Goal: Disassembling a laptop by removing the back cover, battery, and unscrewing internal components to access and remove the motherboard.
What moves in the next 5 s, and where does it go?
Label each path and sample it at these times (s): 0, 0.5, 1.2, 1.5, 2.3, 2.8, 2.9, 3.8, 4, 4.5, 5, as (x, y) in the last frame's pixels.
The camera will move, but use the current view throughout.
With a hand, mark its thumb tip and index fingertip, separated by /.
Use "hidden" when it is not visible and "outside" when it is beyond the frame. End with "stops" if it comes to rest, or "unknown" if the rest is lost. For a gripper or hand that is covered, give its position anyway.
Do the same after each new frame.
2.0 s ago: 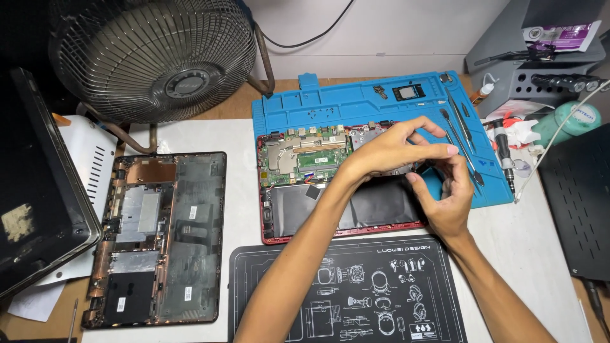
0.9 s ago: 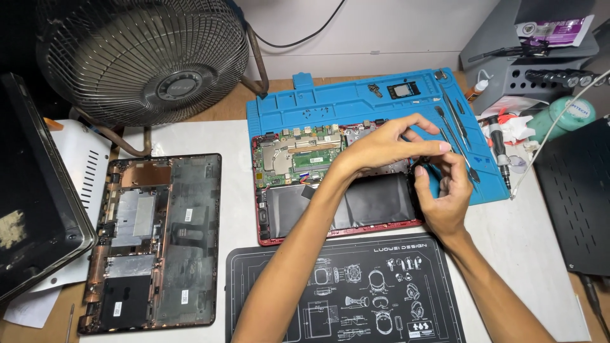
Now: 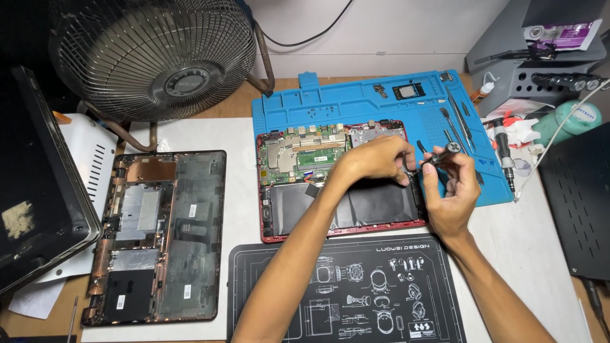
black precision screwdriver with silver cap: (438, 157) (453, 158) (428, 143) (365, 102) (307, 87) (315, 80) (320, 78) (314, 81) (314, 79) (308, 86) (313, 91)
left hand: (407, 187)/(409, 170) (410, 177)/(408, 172) (384, 150)/(382, 152) (334, 125)/(335, 123) (286, 112)/(291, 109) (283, 112)/(288, 110) (282, 111)/(287, 109) (278, 112)/(283, 112) (279, 111)/(284, 111) (283, 107)/(285, 102) (261, 148)/(265, 137)
right hand: (429, 164)/(438, 154) (435, 162)/(454, 152) (413, 141)/(416, 135) (349, 106)/(348, 100) (296, 92)/(295, 85) (302, 87)/(302, 81) (306, 86)/(306, 79) (302, 90)/(300, 81) (302, 90)/(301, 80) (295, 96)/(294, 85) (300, 100)/(299, 97)

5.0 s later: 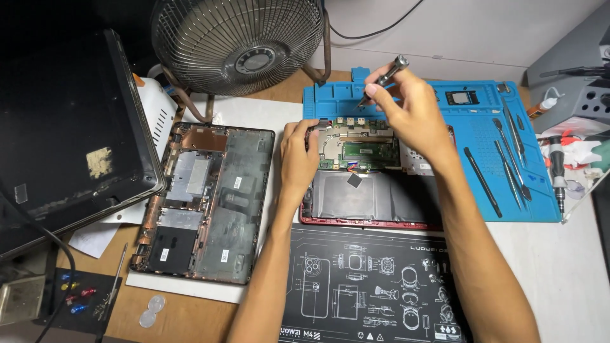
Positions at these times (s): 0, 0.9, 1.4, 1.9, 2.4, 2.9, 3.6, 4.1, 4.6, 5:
black precision screwdriver with silver cap: (383, 80) (318, 154) (317, 154) (315, 158) (316, 155) stops
left hand: (314, 132)/(318, 122) (305, 141)/(310, 126) (296, 133)/(304, 132) (293, 111)/(303, 123) (313, 107)/(310, 123) (314, 114)/(312, 129) (315, 122)/(316, 136) (323, 145)/(322, 141) (321, 139)/(322, 140) (318, 136)/(321, 139)
right hand: (369, 87)/(367, 84) (310, 166)/(313, 155) (308, 165)/(310, 155) (310, 168)/(315, 158) (308, 168)/(311, 156) (309, 168)/(313, 157) (308, 168)/(321, 156) (308, 168)/(321, 160) (305, 163)/(315, 156) (306, 170)/(310, 150)

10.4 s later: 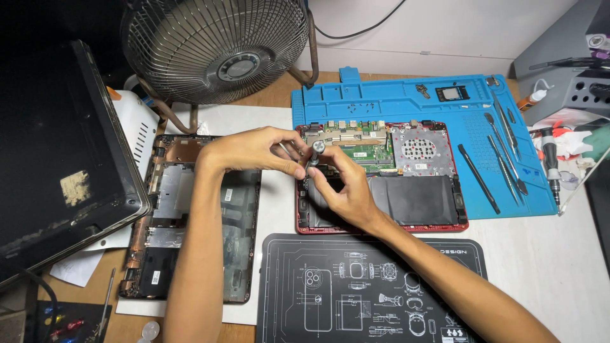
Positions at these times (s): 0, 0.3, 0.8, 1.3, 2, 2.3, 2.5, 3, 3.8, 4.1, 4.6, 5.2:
black precision screwdriver with silver cap: (315, 156) (321, 153) (361, 133) (373, 129) (370, 127) (372, 128) (370, 127) (384, 126) (432, 198) stops
left hand: (312, 179)/(310, 159) (296, 185)/(305, 171) (329, 163)/(327, 164) (321, 111)/(320, 114) (317, 107)/(316, 114) (314, 111)/(316, 112) (315, 116)/(318, 107) (353, 163)/(351, 147) (363, 198)/(349, 180) (361, 196)/(350, 180) (361, 195)/(348, 183) (356, 193)/(343, 181)
right hand: (314, 169)/(309, 155) (317, 163)/(318, 146) (356, 135)/(364, 124) (369, 128)/(376, 120) (364, 130)/(370, 121) (363, 131)/(369, 121) (364, 129)/(370, 120) (383, 138)/(375, 120) (427, 176)/(421, 174) (426, 176)/(420, 178) (424, 175)/(425, 177) (424, 177)/(430, 180)

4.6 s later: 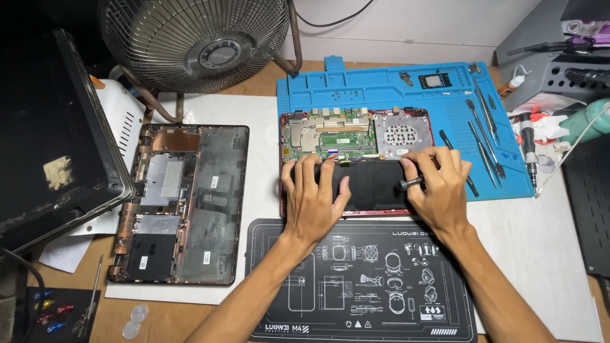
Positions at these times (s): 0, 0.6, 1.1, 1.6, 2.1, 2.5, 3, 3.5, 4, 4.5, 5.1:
black precision screwdriver with silver cap: (411, 183) (414, 185) (458, 194) (325, 221) (238, 221) (247, 219) (252, 221) (251, 221) (288, 209) (463, 173) (448, 179)
flat black laptop battery: (363, 186) (365, 187) (375, 209) (280, 222) (206, 206) (212, 197) (218, 203) (218, 202) (212, 204) stops
left hand: (344, 179)/(331, 167) (339, 176)/(326, 165) (329, 194)/(329, 193) (220, 199)/(219, 192) (184, 203)/(168, 178) (188, 193)/(163, 169) (193, 196)/(185, 174) (204, 197)/(190, 176) (252, 185)/(246, 166) (397, 188)/(395, 178) (443, 208)/(430, 179)
right hand: (405, 159)/(407, 161) (405, 161)/(411, 163) (421, 172)/(413, 189) (296, 230)/(299, 247) (214, 230)/(219, 231) (221, 232)/(230, 216) (234, 234)/(238, 215) (232, 233)/(234, 214) (265, 211)/(257, 216) (451, 159)/(446, 161) (440, 167)/(437, 161)

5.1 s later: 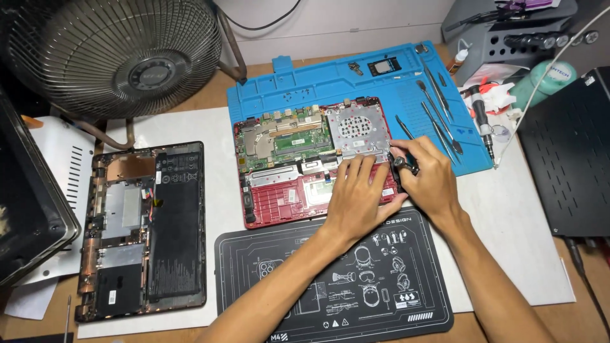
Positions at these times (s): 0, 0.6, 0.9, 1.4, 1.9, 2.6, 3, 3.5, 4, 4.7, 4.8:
black precision screwdriver with silver cap: (405, 164) (406, 160) (406, 161) (405, 165) (411, 160) (412, 157) (418, 156) (435, 133) (420, 134) (426, 145) (426, 145)
left hand: (403, 194)/(386, 167) (404, 192)/(388, 173) (404, 190)/(387, 173) (401, 190)/(383, 177) (366, 177)/(372, 165) (362, 174)/(365, 172) (348, 174)/(350, 166) (380, 201)/(380, 194) (382, 204)/(384, 195) stops
right hand: (396, 153)/(392, 147) (388, 149)/(394, 146) (385, 150)/(391, 146) (383, 160)/(383, 149) (389, 156)/(386, 163) (390, 153)/(388, 144) (402, 146)/(405, 137) (435, 141)/(424, 136) (423, 143)/(415, 134) (440, 145)/(444, 136) (440, 145)/(444, 137)

